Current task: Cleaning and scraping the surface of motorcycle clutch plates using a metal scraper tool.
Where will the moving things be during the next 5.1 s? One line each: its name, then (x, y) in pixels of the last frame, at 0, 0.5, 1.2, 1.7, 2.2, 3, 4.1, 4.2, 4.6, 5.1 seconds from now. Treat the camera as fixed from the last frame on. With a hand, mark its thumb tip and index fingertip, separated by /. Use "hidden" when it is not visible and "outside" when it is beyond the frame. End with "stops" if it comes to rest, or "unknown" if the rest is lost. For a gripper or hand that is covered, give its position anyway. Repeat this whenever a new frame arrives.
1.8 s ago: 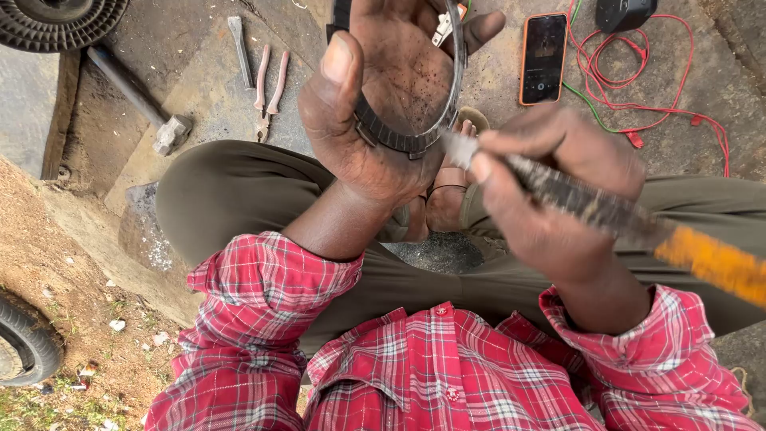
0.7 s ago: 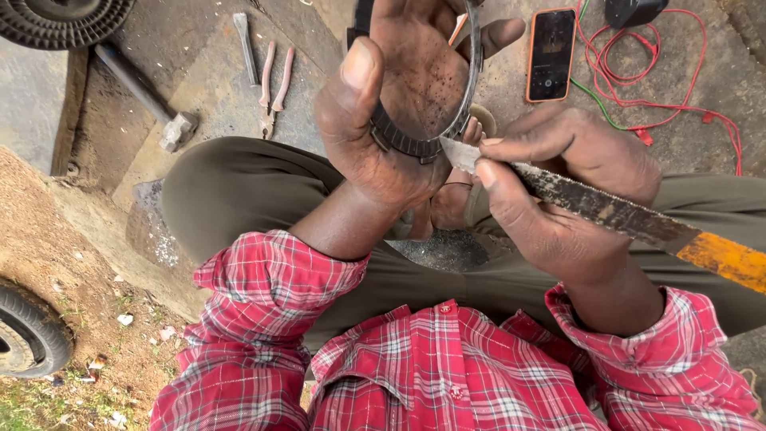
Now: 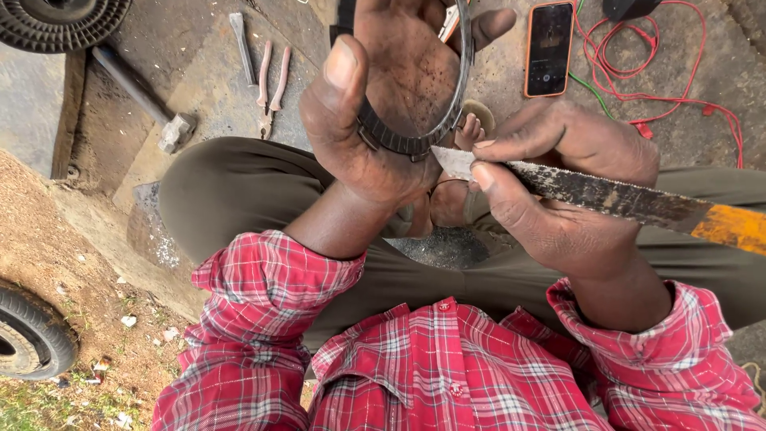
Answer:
black toothed clutch plate ring: (402, 69) (406, 73) (409, 72) (405, 75) (426, 64) (428, 53) (432, 65) (434, 69) (426, 63) (419, 73)
orange and black hacksaw blade scraper: (620, 199) (627, 195) (632, 199) (618, 212) (632, 201) (665, 184) (662, 188) (618, 249) (644, 212) (632, 240)
left hand: (335, 76)/outside (336, 83)/outside (352, 92)/outside (353, 103)/outside (332, 43)/outside outside (331, 24)/(431, 3) (334, 20)/outside (340, 80)/(379, 75) (351, 61)/(397, 54)
right hand: (483, 164)/(499, 154) (488, 155)/(504, 149) (484, 150)/(504, 141) (477, 154)/(491, 145) (487, 138)/(505, 134) (526, 102)/(551, 102) (535, 122)/(558, 118) (488, 151)/(510, 147) (505, 128)/(522, 127) (494, 147)/(510, 139)

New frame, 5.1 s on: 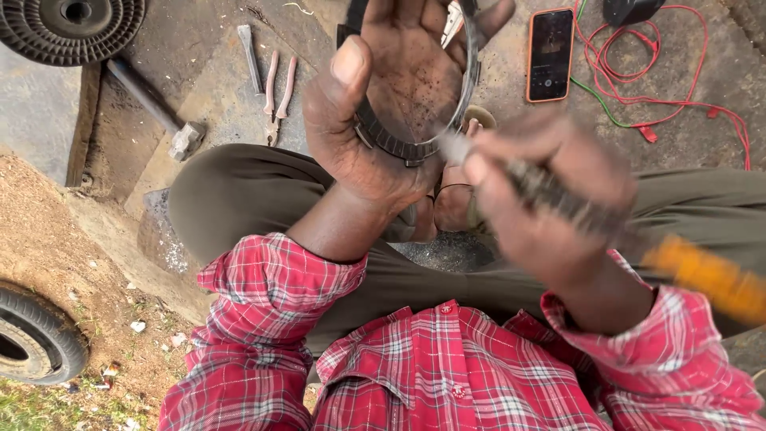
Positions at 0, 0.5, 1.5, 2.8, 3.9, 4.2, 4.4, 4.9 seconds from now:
black toothed clutch plate ring: (410, 74) (415, 74) (450, 53) (461, 46) (444, 58) (442, 58) (440, 57) (433, 56)
orange and black hacksaw blade scraper: (616, 232) (614, 260) (632, 213) (635, 224) (631, 234) (618, 252) (642, 218) (637, 225)
left hand: (344, 63)/(389, 55) (343, 30)/(404, 8) outside outside (360, 31)/(464, 5) (361, 41)/outside (362, 48)/outside (356, 48)/outside
right hand: (482, 144)/(498, 136) (481, 154)/(504, 146) (492, 137)/(511, 131) (495, 130)/(519, 123) (489, 133)/(509, 126) (485, 135)/(505, 127) (496, 122)/(517, 114) (497, 120)/(521, 114)

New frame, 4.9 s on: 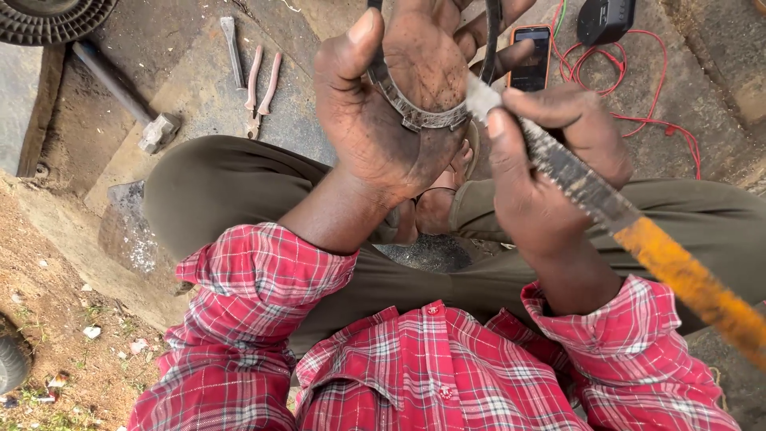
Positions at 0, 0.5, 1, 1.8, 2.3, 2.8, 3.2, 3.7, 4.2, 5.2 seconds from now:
orange and black hacksaw blade scraper: (622, 220) (626, 211) (623, 219) (609, 238) (599, 250) (611, 237) (616, 233) (613, 243) (603, 256) (606, 257)
left hand: (359, 36)/outside (359, 33)/outside (358, 39)/outside (355, 46)/outside (362, 54)/(448, 2) (356, 48)/outside (353, 35)/outside (347, 22)/outside (348, 29)/outside (397, 89)/outside
right hand: (491, 117)/(515, 111) (499, 123)/(521, 115) (501, 125)/(522, 117) (492, 129)/(516, 122) (496, 129)/(523, 122) (501, 123)/(522, 113) (496, 124)/(520, 117) (497, 129)/(522, 122) (497, 133)/(527, 126) (481, 145)/(505, 131)

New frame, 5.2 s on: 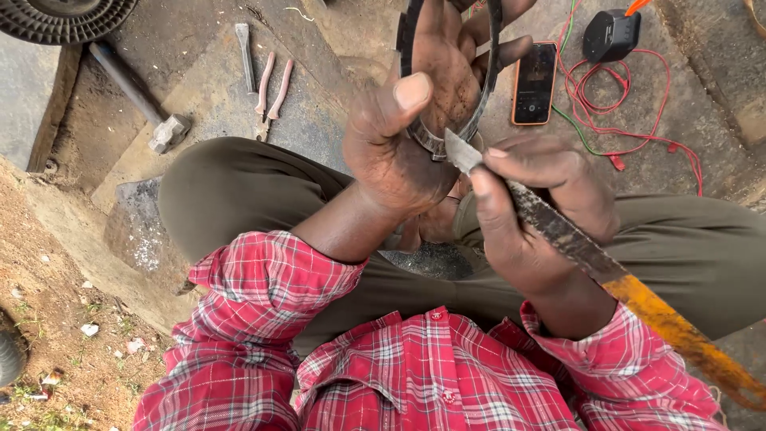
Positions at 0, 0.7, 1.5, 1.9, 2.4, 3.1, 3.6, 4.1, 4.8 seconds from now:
black toothed clutch plate ring: (449, 67) (416, 72) (412, 72) (414, 71) (425, 70) (439, 67) stops
orange and black hacksaw blade scraper: (608, 273) (610, 246) (616, 244) (622, 227) (606, 251) (622, 252) (592, 271) (599, 268) (648, 235)
left hand: (408, 105)/outside (397, 99)/(407, 4) (374, 97)/(410, 19) (374, 92)/(413, 16) (360, 55)/(434, 1) (361, 18)/outside (366, 15)/outside (366, 13)/outside (362, 13)/outside
right hand: (488, 159)/(511, 146) (486, 149)/(508, 144) (497, 148)/(518, 140) (497, 143)/(518, 133) (489, 155)/(512, 148) (507, 155)/(535, 147) (498, 161)/(526, 155) (508, 151)/(536, 146) (524, 137)/(552, 126)

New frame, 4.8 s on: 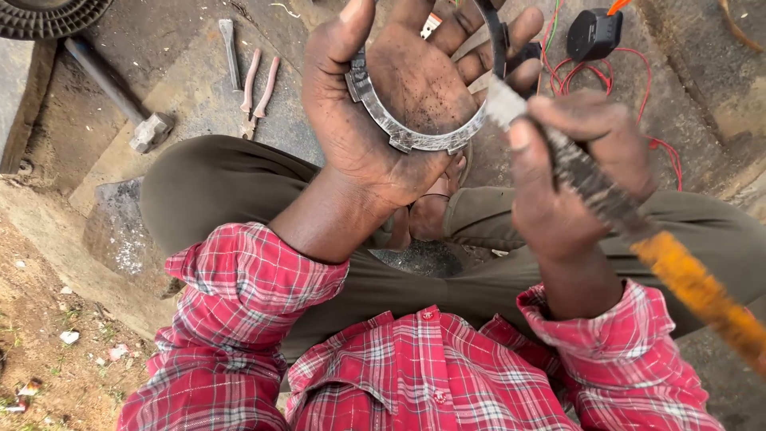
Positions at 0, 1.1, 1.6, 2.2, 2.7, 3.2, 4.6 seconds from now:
black toothed clutch plate ring: (427, 65) (434, 66) (430, 64) (443, 70) (430, 70) stops
orange and black hacksaw blade scraper: (637, 231) (609, 262) (613, 246) (637, 219) (610, 261) (613, 261) (619, 242)
left hand: (350, 5)/outside (357, 7)/outside (359, 25)/outside (410, 68)/outside (406, 106)/(410, 3) (401, 105)/(418, 0) (390, 83)/(430, 1)
right hand: (513, 133)/(542, 122) (496, 149)/(524, 135) (491, 155)/(512, 143) (528, 134)/(548, 132) (500, 155)/(519, 142) (504, 152)/(528, 143) (498, 148)/(522, 141)

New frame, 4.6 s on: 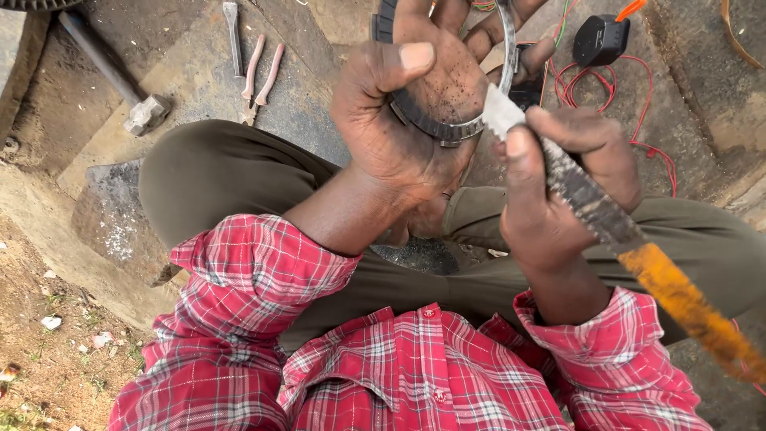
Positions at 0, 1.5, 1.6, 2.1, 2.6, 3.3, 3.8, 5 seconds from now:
right hand: (511, 143)/(535, 137) (494, 146)/(515, 139) (495, 143)/(516, 136) stops

